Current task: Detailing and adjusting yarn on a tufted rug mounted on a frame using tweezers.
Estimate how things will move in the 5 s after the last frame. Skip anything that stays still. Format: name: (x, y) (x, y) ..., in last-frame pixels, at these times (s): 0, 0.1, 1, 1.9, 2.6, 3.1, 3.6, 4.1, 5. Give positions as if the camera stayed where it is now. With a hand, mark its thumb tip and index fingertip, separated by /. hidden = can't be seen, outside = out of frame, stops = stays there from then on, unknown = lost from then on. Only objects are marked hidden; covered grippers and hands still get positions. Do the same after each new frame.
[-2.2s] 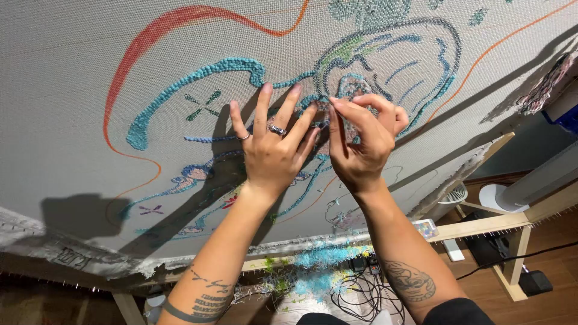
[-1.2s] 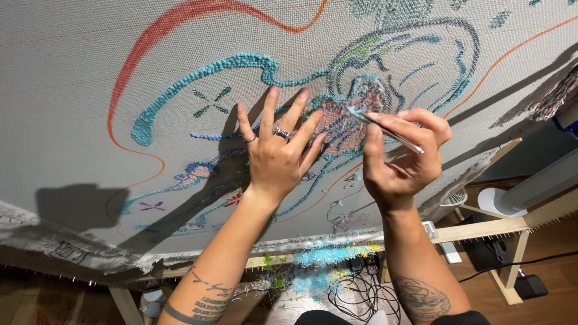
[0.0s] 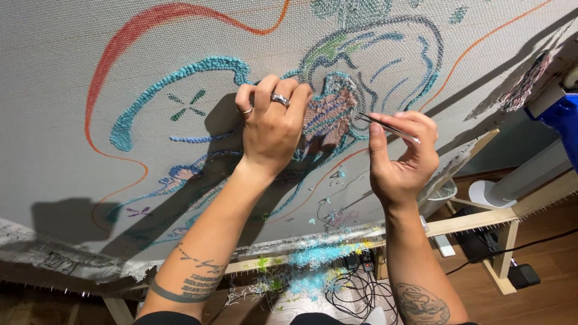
metal tweezers: (389, 127) (396, 129) (373, 122) (383, 115) (379, 106) (420, 100) (366, 106) (368, 100) (360, 106)
left hand: (311, 88)/(309, 87) (302, 80)/(297, 79) (340, 137)/(338, 110) (348, 134)/(349, 97) (351, 134)/(345, 98) (349, 135)/(340, 113) (348, 137)/(342, 103) (350, 142)/(348, 103) (348, 144)/(347, 107)
right hand: (372, 122)/(379, 119) (378, 123)/(386, 121) (357, 112)/(366, 106) (368, 102)/(376, 103) (370, 104)/(375, 97) (408, 89)/(412, 84) (361, 99)/(360, 90) (358, 93)/(363, 89) (351, 96)/(356, 96)

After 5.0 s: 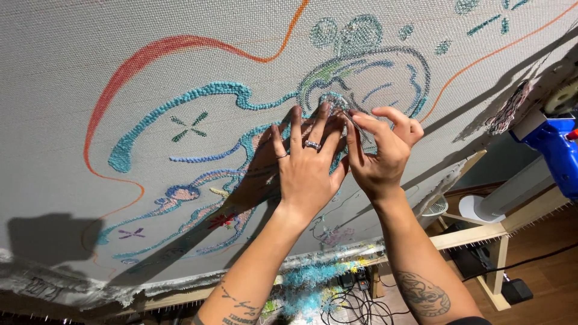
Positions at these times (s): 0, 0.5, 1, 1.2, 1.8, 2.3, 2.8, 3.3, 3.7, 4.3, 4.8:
metal tweezers: (356, 126) (357, 127) (358, 130) (358, 131) (362, 131) (368, 132) (356, 130) (357, 131) (387, 130) (371, 130) (369, 138)
left hand: (344, 161)/(342, 127) (344, 162)/(343, 124) (345, 162)/(344, 125) (346, 162)/(345, 125) (347, 162)/(344, 127) (347, 163)/(344, 127) (345, 164)/(344, 128) (347, 165)/(343, 128) (352, 162)/(344, 128) (351, 166)/(345, 131) (353, 199)/(346, 166)
right hand: (348, 118)/(352, 117) (350, 116)/(351, 119) (350, 122)/(354, 124) (350, 121)/(354, 122) (351, 123)/(357, 124) (357, 122)/(361, 125) (349, 117)/(351, 120) (349, 116)/(353, 119) (375, 119)/(380, 119) (363, 118)/(366, 121) (362, 126)/(363, 128)

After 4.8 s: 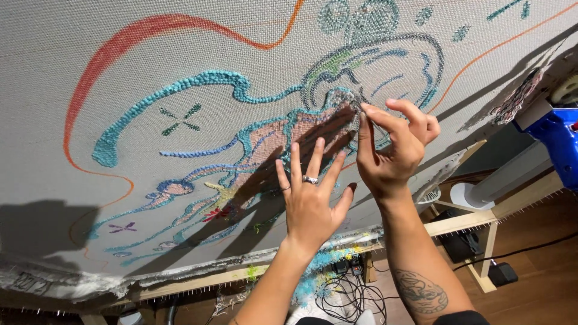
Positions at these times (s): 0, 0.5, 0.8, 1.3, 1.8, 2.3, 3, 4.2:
metal tweezers: (372, 123) (364, 125) (389, 137) (364, 127) (394, 130) (384, 121) (382, 120) (399, 119)
left hand: (351, 188)/(345, 154) (315, 198)/(305, 174) (300, 188)/(285, 167) (317, 190)/(313, 179) (347, 157)/(343, 144) (369, 139)/(365, 123) (359, 140)/(355, 120) (366, 140)/(358, 126)
right hand: (364, 110)/(366, 112) (356, 111)/(359, 116) (379, 119)/(381, 122) (354, 112)/(357, 113) (377, 115)/(383, 111) (370, 112)/(371, 104) (371, 106)/(372, 102) (387, 111)/(392, 110)

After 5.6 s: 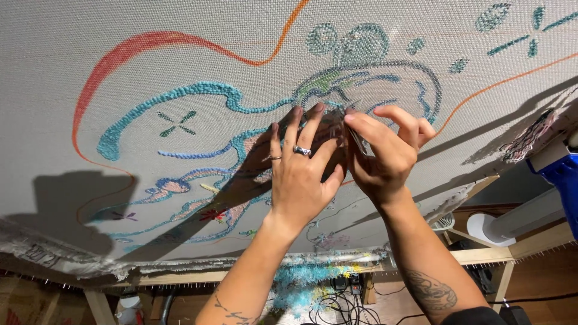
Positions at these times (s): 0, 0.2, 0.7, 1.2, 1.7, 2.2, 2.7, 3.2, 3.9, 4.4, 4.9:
metal tweezers: (358, 137) (362, 136) (358, 136) (367, 158) (394, 139) (401, 140) (362, 146) (360, 147) (357, 142) (382, 153) (373, 151)
left hand: (341, 164)/(338, 141) (342, 163)/(338, 141) (342, 164)/(338, 142) (347, 158)/(336, 143) (339, 107)/(341, 109) (325, 124)/(320, 119) (340, 155)/(318, 149) (320, 117)/(319, 109) (323, 117)/(318, 109) (336, 110)/(337, 104) (325, 110)/(316, 109)
right hand: (343, 124)/(343, 116) (346, 120)/(343, 117) (344, 123)/(344, 118) (349, 146)/(351, 145) (380, 130)/(385, 128) (382, 129)/(393, 124) (349, 134)/(353, 135) (348, 132)/(350, 137) (349, 128)/(348, 127) (366, 139)/(375, 142) (360, 137)/(366, 136)

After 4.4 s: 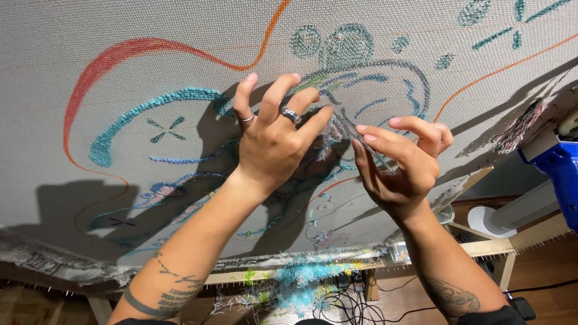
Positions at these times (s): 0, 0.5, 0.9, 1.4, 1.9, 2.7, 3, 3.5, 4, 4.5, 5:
metal tweezers: (372, 151) (363, 148) (358, 151) (343, 135) (364, 139) (375, 127) (343, 139) (361, 139) (337, 136) (345, 139) (356, 136)
left hand: (325, 110)/(325, 105) (314, 111)/(304, 110) (318, 116)/(320, 99) (311, 114)/(316, 96) (309, 120)/(314, 96) (308, 120)/(313, 93) (308, 122)/(313, 95) (312, 123)/(314, 96) (309, 126)/(309, 95) stops
right hand: (356, 138)/(364, 140) (350, 136)/(355, 135) (344, 138)/(344, 136) (338, 129)/(337, 125) (353, 128)/(357, 127) (364, 117)/(368, 119) (336, 130)/(337, 127) (353, 128)/(355, 128) (331, 126)/(332, 122) (335, 130)/(338, 126) (343, 126)/(348, 123)

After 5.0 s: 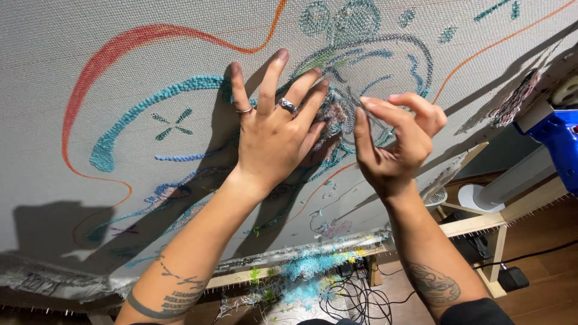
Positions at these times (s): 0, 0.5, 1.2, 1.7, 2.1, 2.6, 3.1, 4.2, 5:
metal tweezers: (376, 117) (389, 120) (383, 123) (397, 113) (373, 121) (349, 124) (351, 125) (362, 118) (357, 112)
left hand: (325, 116)/(324, 81) (325, 119)/(325, 82) (333, 108)/(328, 86) (343, 85)/(345, 76) (342, 112)/(321, 106) (328, 105)/(316, 103) (320, 99)/(321, 80) (330, 120)/(326, 80) (329, 120)/(326, 80)
right hand: (361, 110)/(369, 105) (376, 109)/(384, 110) (367, 116)/(376, 110) (379, 112)/(388, 102) (360, 115)/(367, 110) (341, 117)/(345, 114) (343, 117)/(341, 110) (351, 109)/(359, 103) (343, 110)/(351, 102)

